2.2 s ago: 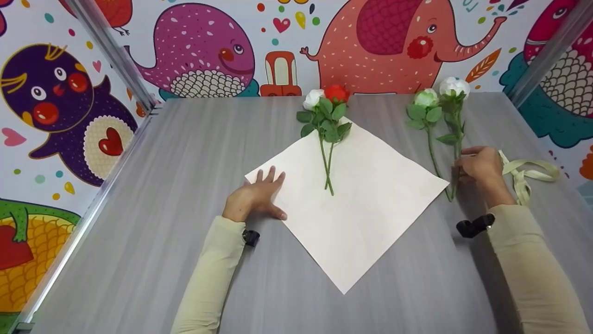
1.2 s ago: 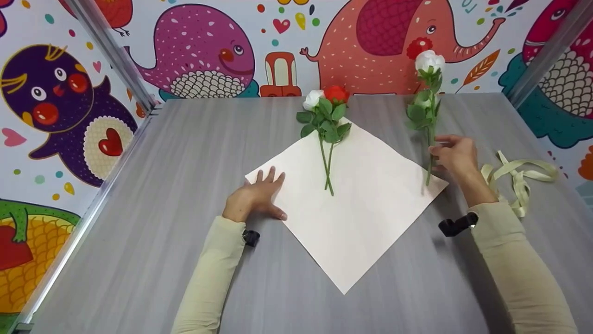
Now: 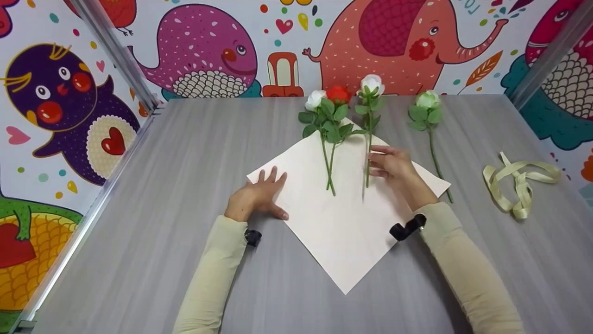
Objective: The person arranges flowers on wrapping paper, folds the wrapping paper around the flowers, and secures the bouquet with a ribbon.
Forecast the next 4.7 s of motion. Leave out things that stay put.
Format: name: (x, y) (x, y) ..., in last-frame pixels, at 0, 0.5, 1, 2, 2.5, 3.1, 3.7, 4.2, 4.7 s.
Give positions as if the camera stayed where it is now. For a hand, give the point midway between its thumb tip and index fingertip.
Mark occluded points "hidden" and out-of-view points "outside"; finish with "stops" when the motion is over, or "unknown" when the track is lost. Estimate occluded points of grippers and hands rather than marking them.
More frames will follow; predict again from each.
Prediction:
white rose with leafy stem: (371, 125) (357, 127) (348, 125) (360, 133) (360, 133) (348, 131) stops
right hand: (368, 156) (354, 154) (346, 154) (352, 156) (347, 168) (344, 166) (353, 160) (379, 154) (407, 155)

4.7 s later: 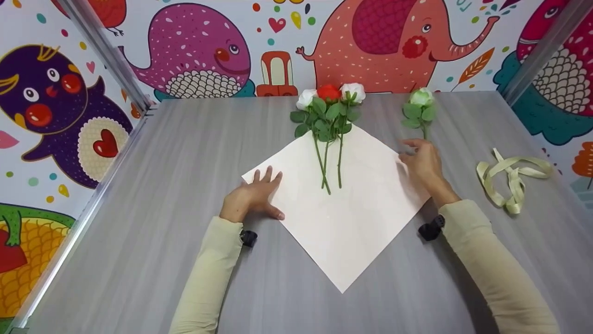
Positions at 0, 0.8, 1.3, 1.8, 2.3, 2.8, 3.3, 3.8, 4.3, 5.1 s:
pale green rose with leafy stem: (424, 134) (424, 134) (425, 135) (426, 133) (421, 127) (398, 124) (377, 124) (358, 124) (344, 122) (342, 125)
right hand: (402, 153) (429, 158) (433, 162) (438, 159) (424, 150) (399, 147) (376, 149) (356, 148) (342, 149) (339, 152)

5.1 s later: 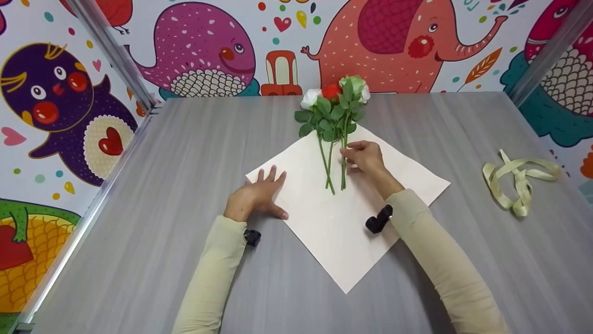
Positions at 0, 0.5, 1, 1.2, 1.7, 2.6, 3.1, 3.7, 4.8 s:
pink and cream wrapping paper: (347, 193) (347, 193) (347, 193) (347, 193) (347, 193) (347, 193) (349, 193) (349, 183) (347, 176)
right hand: (344, 152) (347, 154) (358, 166) (361, 174) (360, 214) (368, 247) (366, 248) (372, 217) (356, 189)

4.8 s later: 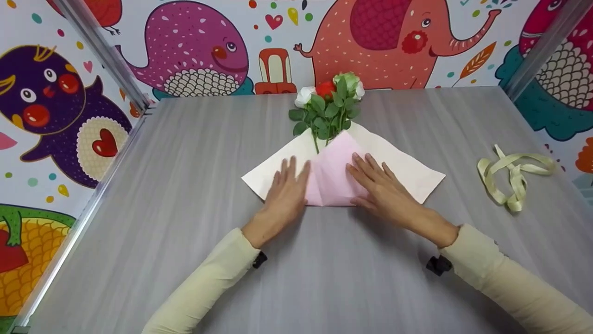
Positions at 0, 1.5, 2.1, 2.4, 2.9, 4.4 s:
left hand: (304, 183) (320, 188) (291, 188) (286, 188) (285, 188) (280, 187)
right hand: (349, 187) (327, 183) (327, 185) (327, 185) (341, 185) (407, 186)

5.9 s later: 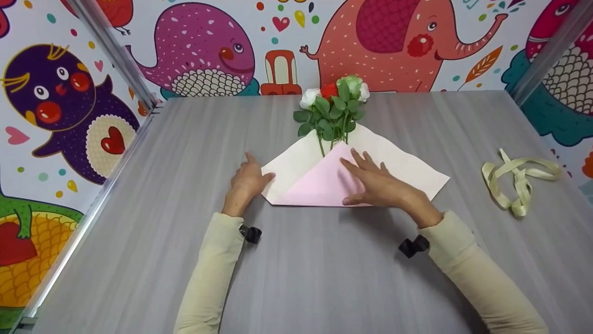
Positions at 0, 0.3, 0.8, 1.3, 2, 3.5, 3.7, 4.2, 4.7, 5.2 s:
pink and cream wrapping paper: (347, 173) (347, 173) (346, 174) (346, 173) (345, 173) (352, 174) (351, 173) (355, 173) stops
left hand: (260, 169) (263, 179) (260, 180) (254, 168) (256, 174) (295, 147) (301, 155) (318, 152) (331, 159) (330, 165)

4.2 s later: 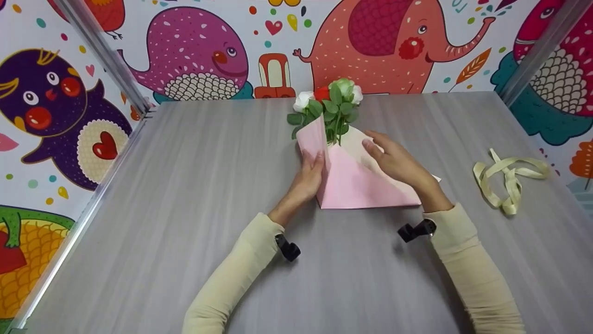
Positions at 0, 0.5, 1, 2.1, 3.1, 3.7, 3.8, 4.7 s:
left hand: (312, 154) (325, 161) (325, 168) (329, 181) (326, 180) (319, 176) (319, 176) (311, 159)
right hand: (362, 141) (348, 164) (359, 171) (352, 165) (320, 186) (321, 185) (321, 185) (317, 187)

